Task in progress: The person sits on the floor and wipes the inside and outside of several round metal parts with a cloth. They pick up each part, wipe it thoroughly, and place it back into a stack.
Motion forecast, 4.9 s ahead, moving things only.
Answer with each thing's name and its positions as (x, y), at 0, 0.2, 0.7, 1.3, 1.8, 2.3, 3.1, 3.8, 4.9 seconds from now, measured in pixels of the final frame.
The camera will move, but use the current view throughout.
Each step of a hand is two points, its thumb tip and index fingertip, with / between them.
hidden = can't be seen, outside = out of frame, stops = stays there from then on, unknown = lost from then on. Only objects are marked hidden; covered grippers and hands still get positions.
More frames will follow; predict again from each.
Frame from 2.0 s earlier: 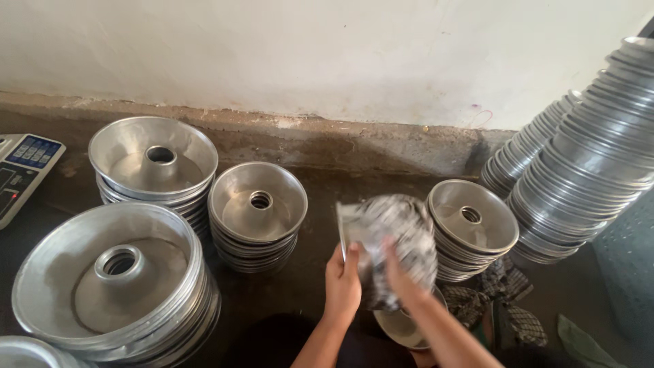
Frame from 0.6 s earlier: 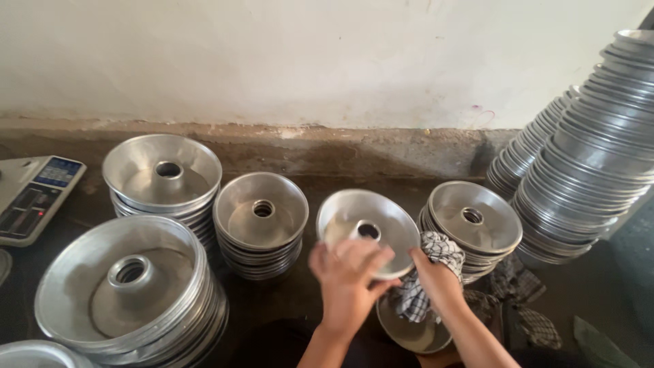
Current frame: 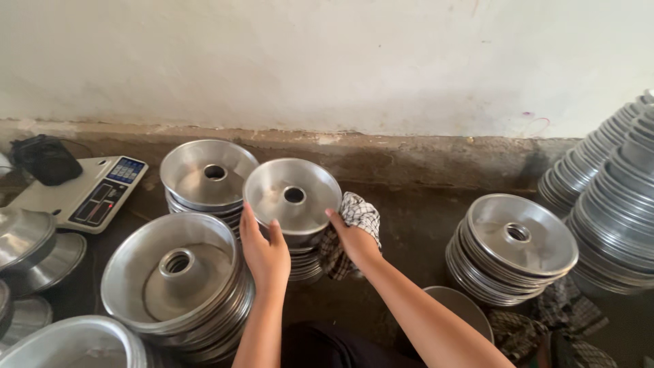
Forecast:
checkered cloth: (354, 225) (358, 239) (444, 225) (591, 270) (575, 269) (558, 254) (548, 276) (545, 277) (426, 265)
small aluminum tube cake pan: (292, 196) (297, 211) stops
small aluminum tube cake pan: (520, 234) (520, 234) (520, 234) (512, 231) (510, 229) (473, 218) (448, 282) (453, 290) (415, 293)
left hand: (275, 222)/(246, 202) (280, 238)/(257, 218) (349, 222)/(328, 198) (478, 231)/(462, 218) (466, 217)/(454, 214) (438, 227)/(419, 186) (438, 336)/(415, 256) (442, 345)/(422, 263) (401, 294)/(382, 259)
right hand: (328, 210)/(343, 213) (322, 228)/(338, 224) (443, 205)/(455, 206) (551, 246)/(567, 239) (548, 240)/(554, 247) (561, 225)/(559, 219) (577, 260)/(564, 251) (574, 262)/(562, 254) (411, 297)/(417, 291)

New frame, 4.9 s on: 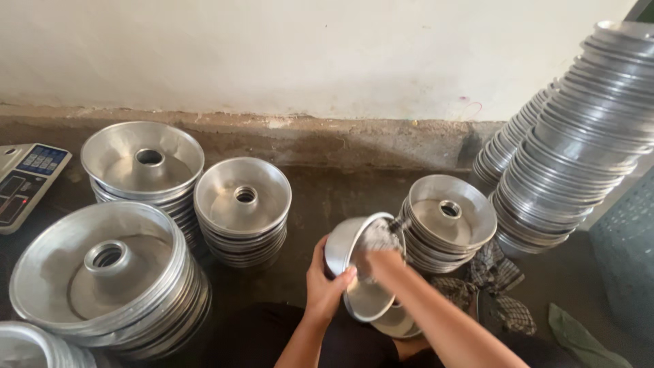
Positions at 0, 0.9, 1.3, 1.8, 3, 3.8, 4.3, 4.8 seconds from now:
checkered cloth: (376, 241) (361, 301) (354, 299) (392, 246) (413, 239) (358, 251) (364, 271) (408, 246)
small aluminum tube cake pan: (365, 266) (367, 252) (362, 251) (382, 278) (371, 258) (349, 236) (372, 245) (365, 247)
left hand: (352, 268)/(334, 237) (335, 262)/(329, 232) (319, 259)/(322, 230) (338, 258)/(351, 239) (333, 247)/(337, 222) (325, 249)/(311, 210) (318, 242)/(335, 218) (320, 232)/(340, 235)
right hand: (363, 272)/(368, 266) (341, 295)/(358, 291) (324, 281)/(325, 279) (363, 252)/(378, 247) (394, 255)/(393, 239) (334, 264)/(338, 288) (320, 280)/(342, 297) (391, 280)/(393, 267)

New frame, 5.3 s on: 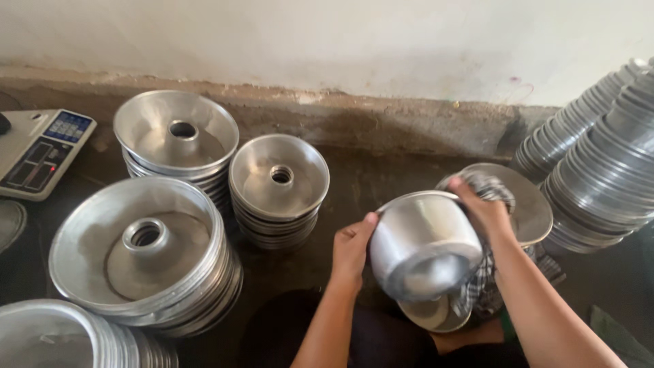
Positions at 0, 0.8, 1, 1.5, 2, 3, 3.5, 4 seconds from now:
checkered cloth: (484, 204) (412, 255) (414, 233) (427, 264) (419, 249) (433, 240) (447, 259) (446, 231)
small aluminum tube cake pan: (425, 245) (391, 242) (397, 231) (373, 230) (381, 234) (395, 246) (387, 234) (390, 225)
left hand: (372, 216)/(382, 231) (357, 228)/(375, 221) (370, 229)/(387, 232) (344, 222)/(361, 222) (360, 228)/(375, 230) (406, 250)/(405, 249) (338, 229)/(357, 218) (414, 255)/(408, 253)
right hand: (458, 181)/(455, 190) (387, 280)/(388, 255) (381, 245)/(391, 215) (414, 251)/(412, 265) (414, 242)/(416, 264) (410, 224)/(410, 239) (462, 225)/(437, 225) (427, 228)/(418, 239)

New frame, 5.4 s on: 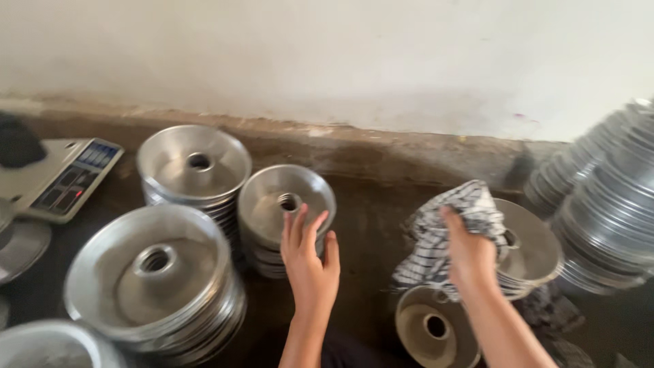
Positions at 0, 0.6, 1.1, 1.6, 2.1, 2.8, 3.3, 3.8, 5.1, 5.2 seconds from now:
checkered cloth: (448, 233) (596, 291) (559, 277) (567, 272) (559, 276) (556, 281) (556, 282) (530, 304) (429, 328) (430, 325)
small aluminum tube cake pan: (513, 240) (493, 238) (483, 242) (496, 229) (498, 214) (490, 228) (488, 227) (475, 228) (423, 298) (419, 291)
left hand: (331, 233)/(325, 213) (462, 234)/(449, 219) (437, 212)/(432, 210) (452, 200)/(449, 196) (456, 228)/(457, 203) (450, 236)/(453, 206) (450, 236)/(452, 207) (432, 249)/(417, 210) (411, 290)/(388, 255) (407, 285)/(386, 250)
right hand: (447, 207)/(449, 209) (549, 246)/(564, 256) (522, 256)/(531, 270) (538, 244)/(543, 261) (538, 248)/(542, 282) (529, 265)/(540, 260) (527, 264)/(537, 263) (518, 254)/(509, 270) (408, 281)/(411, 268) (404, 283)/(408, 264)

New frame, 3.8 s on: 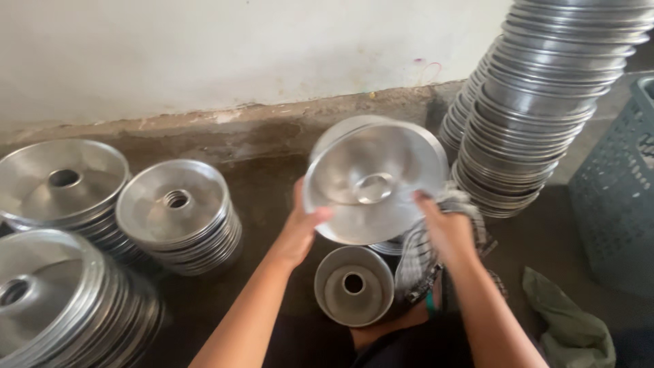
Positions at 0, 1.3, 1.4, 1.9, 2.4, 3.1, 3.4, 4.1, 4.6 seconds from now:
checkered cloth: (437, 240) (354, 285) (350, 282) (323, 235) (329, 228) (370, 212) (324, 287) (375, 229) (370, 225)
small aluminum tube cake pan: (375, 181) (330, 261) (324, 255) (303, 234) (338, 238) (338, 255) (314, 239) (340, 257) (319, 253)
left hand: (325, 211)/(317, 176) (320, 254)/(301, 226) (314, 251)/(296, 222) (292, 241)/(274, 218) (313, 247)/(303, 222) (310, 250)/(306, 220) (295, 248)/(284, 216) (315, 245)/(308, 218) (292, 251)/(287, 216)
right hand: (418, 196)/(420, 213) (328, 246)/(332, 233) (321, 250)/(325, 230) (334, 220)/(333, 220) (332, 204)/(324, 210) (374, 256)/(373, 249) (304, 257)/(316, 258) (382, 251)/(380, 249) (342, 262)/(349, 250)

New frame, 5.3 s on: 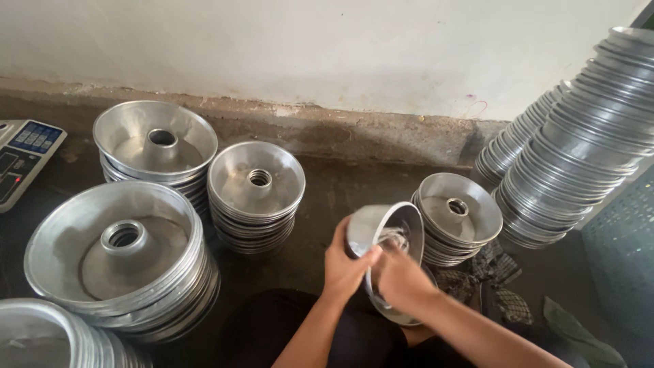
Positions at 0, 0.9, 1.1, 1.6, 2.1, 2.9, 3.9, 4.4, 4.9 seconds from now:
checkered cloth: (390, 245) (382, 273) (391, 261) (372, 278) (344, 265) (412, 198) (362, 221) (358, 226) (408, 210)
small aluminum tube cake pan: (385, 249) (374, 242) (374, 242) (369, 235) (378, 241) (395, 268) (369, 254) (369, 254) (370, 243)
left hand: (377, 246)/(355, 214) (374, 251)/(347, 213) (361, 243)/(342, 212) (320, 230)/(328, 214) (337, 233)/(339, 216) (350, 229)/(358, 244) (362, 242)/(364, 240) (356, 239)/(357, 243) (318, 224)/(335, 220)
right hand: (374, 252)/(377, 247) (368, 211)/(366, 207) (381, 215)/(377, 210) (354, 259)/(379, 267) (332, 271)/(335, 262) (400, 222)/(412, 208) (367, 229)/(374, 215) (360, 232)/(367, 221) (424, 192)/(407, 190)

